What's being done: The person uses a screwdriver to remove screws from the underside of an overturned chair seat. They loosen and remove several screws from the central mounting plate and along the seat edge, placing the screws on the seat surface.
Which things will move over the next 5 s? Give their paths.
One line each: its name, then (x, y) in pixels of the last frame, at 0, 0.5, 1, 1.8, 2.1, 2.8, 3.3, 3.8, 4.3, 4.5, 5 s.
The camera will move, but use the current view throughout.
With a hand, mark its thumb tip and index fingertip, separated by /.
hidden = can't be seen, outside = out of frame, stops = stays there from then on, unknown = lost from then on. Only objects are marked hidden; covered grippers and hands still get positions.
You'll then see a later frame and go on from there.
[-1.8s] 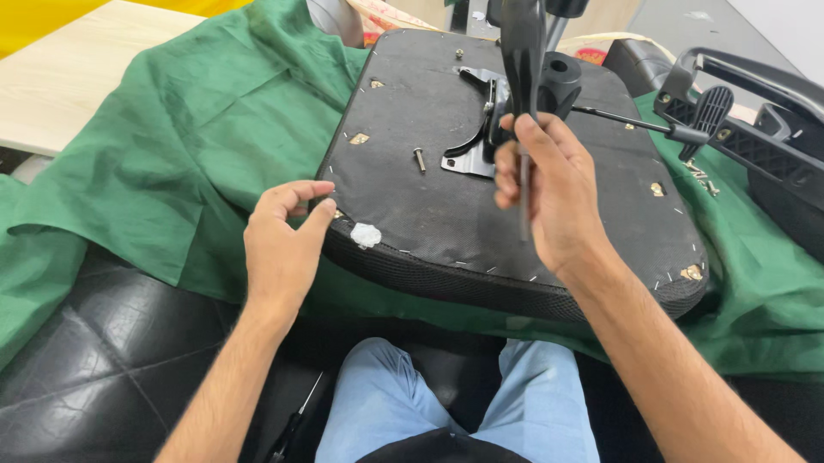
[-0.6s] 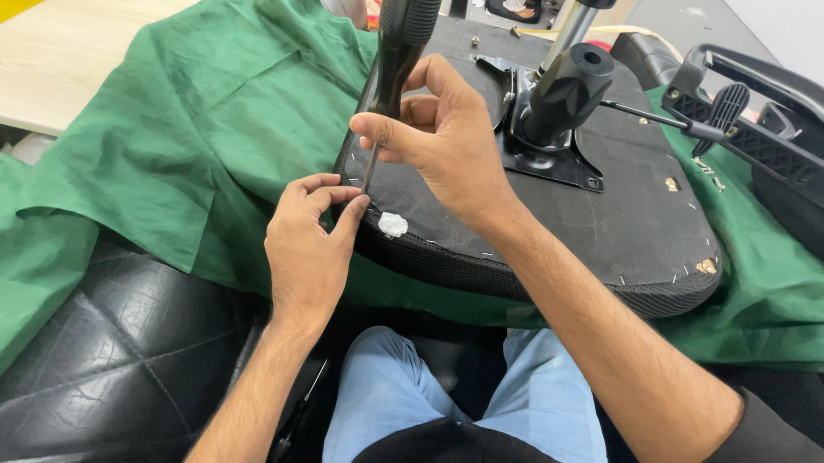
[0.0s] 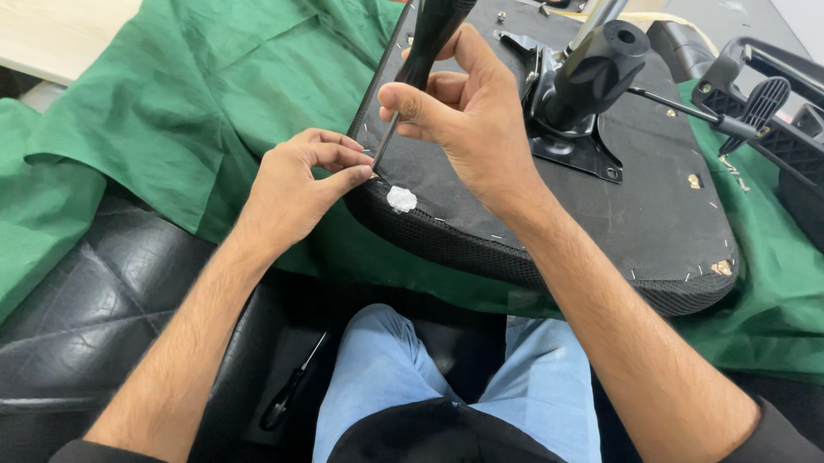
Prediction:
large black-handled flathead screwdriver: (415, 71) (524, 109) (505, 159) (556, 155) stops
black-handled Phillips screwdriver: (295, 379) (299, 386) (302, 367) (359, 188) (402, 66) (397, 33) (400, 35) (401, 41) (408, 42) (410, 41) (411, 34)
small metal screw: (372, 172) (372, 191) (372, 191) (372, 191) (372, 191) (365, 141) (372, 148) stops
left hand: (364, 175)/(366, 164) (307, 392)/(292, 366) (308, 381)/(294, 374) (358, 136)/(354, 137) (380, 167)/(367, 146) (378, 152)/(366, 148) (378, 154)/(368, 151) (379, 157)/(367, 152) (378, 158)/(366, 156) stops
right hand: (387, 94)/(409, 64) (503, 109)/(501, 111) (509, 172)/(518, 143) (391, 171)/(371, 124) (405, 87)/(408, 50) (396, 53)/(392, 43) (391, 56)/(391, 43) (382, 70)/(392, 56) (389, 71)/(381, 51) (389, 71)/(377, 51) (377, 77)/(381, 60)

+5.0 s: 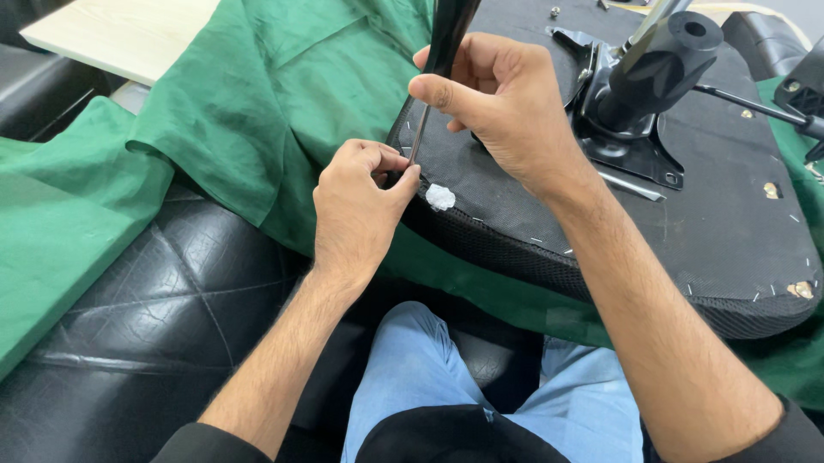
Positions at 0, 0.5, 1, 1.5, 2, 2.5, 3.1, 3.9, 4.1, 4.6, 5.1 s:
black-handled Phillips screwdriver: (439, 62) (438, 67) (443, 67) (436, 69) (433, 64) (437, 58) (433, 55) (416, 75) (409, 55) (416, 46) (426, 50)
left hand: (415, 169)/(402, 169) (414, 169)/(403, 170) (414, 168)/(401, 171) (417, 168)/(399, 175) (419, 167)/(401, 168) (416, 166)/(403, 161) (419, 171)/(399, 172) (411, 179)/(395, 178) (412, 176)/(394, 179) (416, 178)/(396, 179) (422, 189)/(396, 180)
right hand: (417, 90)/(423, 70) (420, 97)/(426, 78) (430, 86)/(417, 72) (412, 90)/(427, 71) (408, 79)/(418, 53) (423, 77)/(417, 57) (402, 83)/(415, 50) (403, 96)/(405, 42) (396, 90)/(401, 48) (393, 86)/(406, 50) (399, 86)/(414, 53)

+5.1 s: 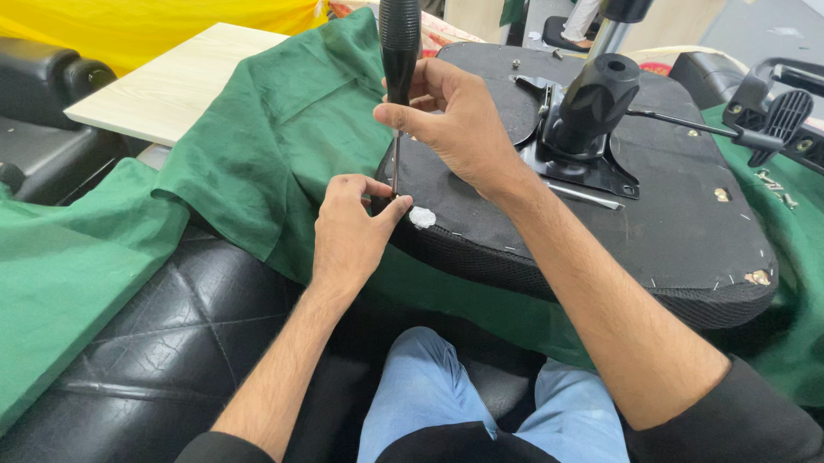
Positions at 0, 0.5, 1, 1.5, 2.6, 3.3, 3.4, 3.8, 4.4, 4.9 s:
left hand: (406, 202)/(384, 197) (406, 206)/(384, 191) (406, 206)/(384, 189) (402, 202)/(383, 189) (401, 190)/(387, 190) (398, 191)/(381, 195) (398, 191)/(381, 193) (396, 189)/(381, 190) (396, 186)/(380, 187) (393, 192)/(383, 185)
right hand: (379, 117)/(390, 93) (395, 119)/(382, 80) (395, 112)/(389, 72) (408, 110)/(401, 64) (397, 103)/(393, 67) (399, 105)/(393, 75) (399, 103)/(393, 71) (400, 105)/(398, 77) (402, 98)/(396, 67) (404, 99)/(397, 71)

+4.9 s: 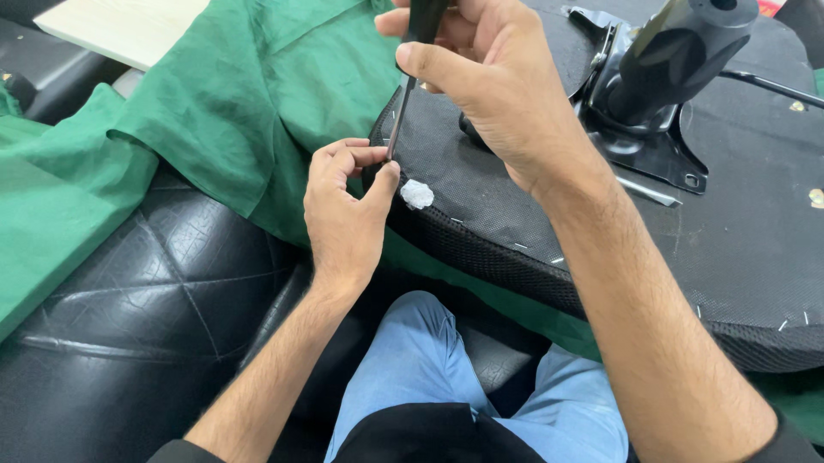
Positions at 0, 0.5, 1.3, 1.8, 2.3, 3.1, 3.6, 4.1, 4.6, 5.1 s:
black-handled Phillips screwdriver: (417, 39) (428, 37) (397, 41) (396, 34) (394, 35) (386, 32) (391, 33) (401, 34) (383, 43) (396, 38)
right hand: (403, 53)/(397, 8) (395, 56)/(415, 34) (384, 70)/(379, 19) (377, 66)/(380, 24) (375, 49)/(377, 11) (371, 55)/(372, 7) (362, 49)/(367, 7) (367, 47)/outside (381, 52)/outside (400, 48)/(391, 17)

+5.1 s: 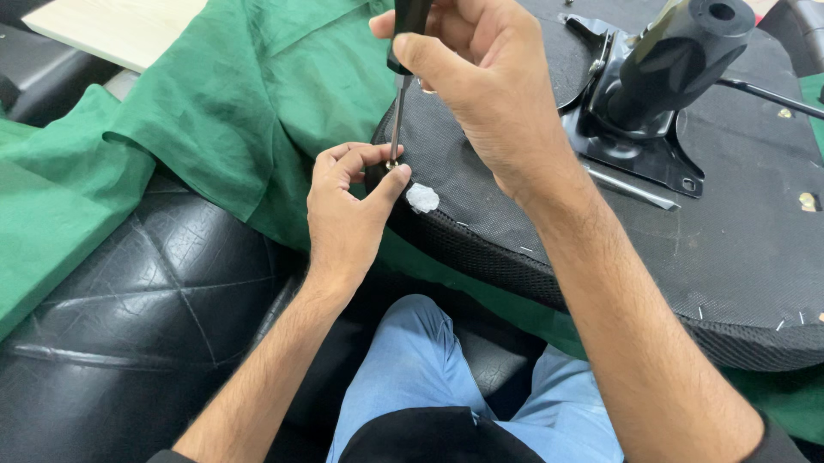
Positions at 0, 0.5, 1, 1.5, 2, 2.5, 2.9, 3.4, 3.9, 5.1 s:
black-handled Phillips screwdriver: (406, 41) (496, 66) (443, 138) stops
right hand: (410, 51)/(400, 21) (482, 11)/(461, 21) (423, 141)/(423, 111) (425, 143)/(425, 113) stops

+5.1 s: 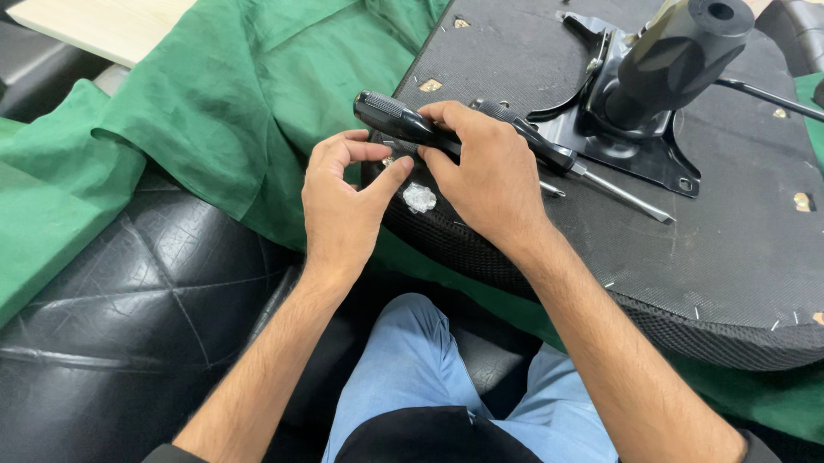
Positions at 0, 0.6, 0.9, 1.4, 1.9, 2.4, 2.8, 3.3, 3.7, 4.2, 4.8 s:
left hand: (405, 165)/(388, 153) (397, 166)/(394, 145) (402, 165)/(385, 155) (404, 161)/(391, 153) (401, 163)/(392, 154) (417, 154)/(398, 149) (394, 165)/(401, 147) (418, 147)/(391, 133) (412, 170)/(408, 148) (402, 165)/(383, 153) (396, 170)/(399, 152)
right hand: (424, 147)/(423, 117) (424, 146)/(422, 116) (425, 148)/(424, 116) (424, 148)/(423, 114) (425, 146)/(423, 114) (427, 146)/(424, 111) (425, 145)/(423, 113) (429, 143)/(428, 109) (432, 136)/(436, 98) (429, 146)/(432, 110) (429, 145)/(433, 107)

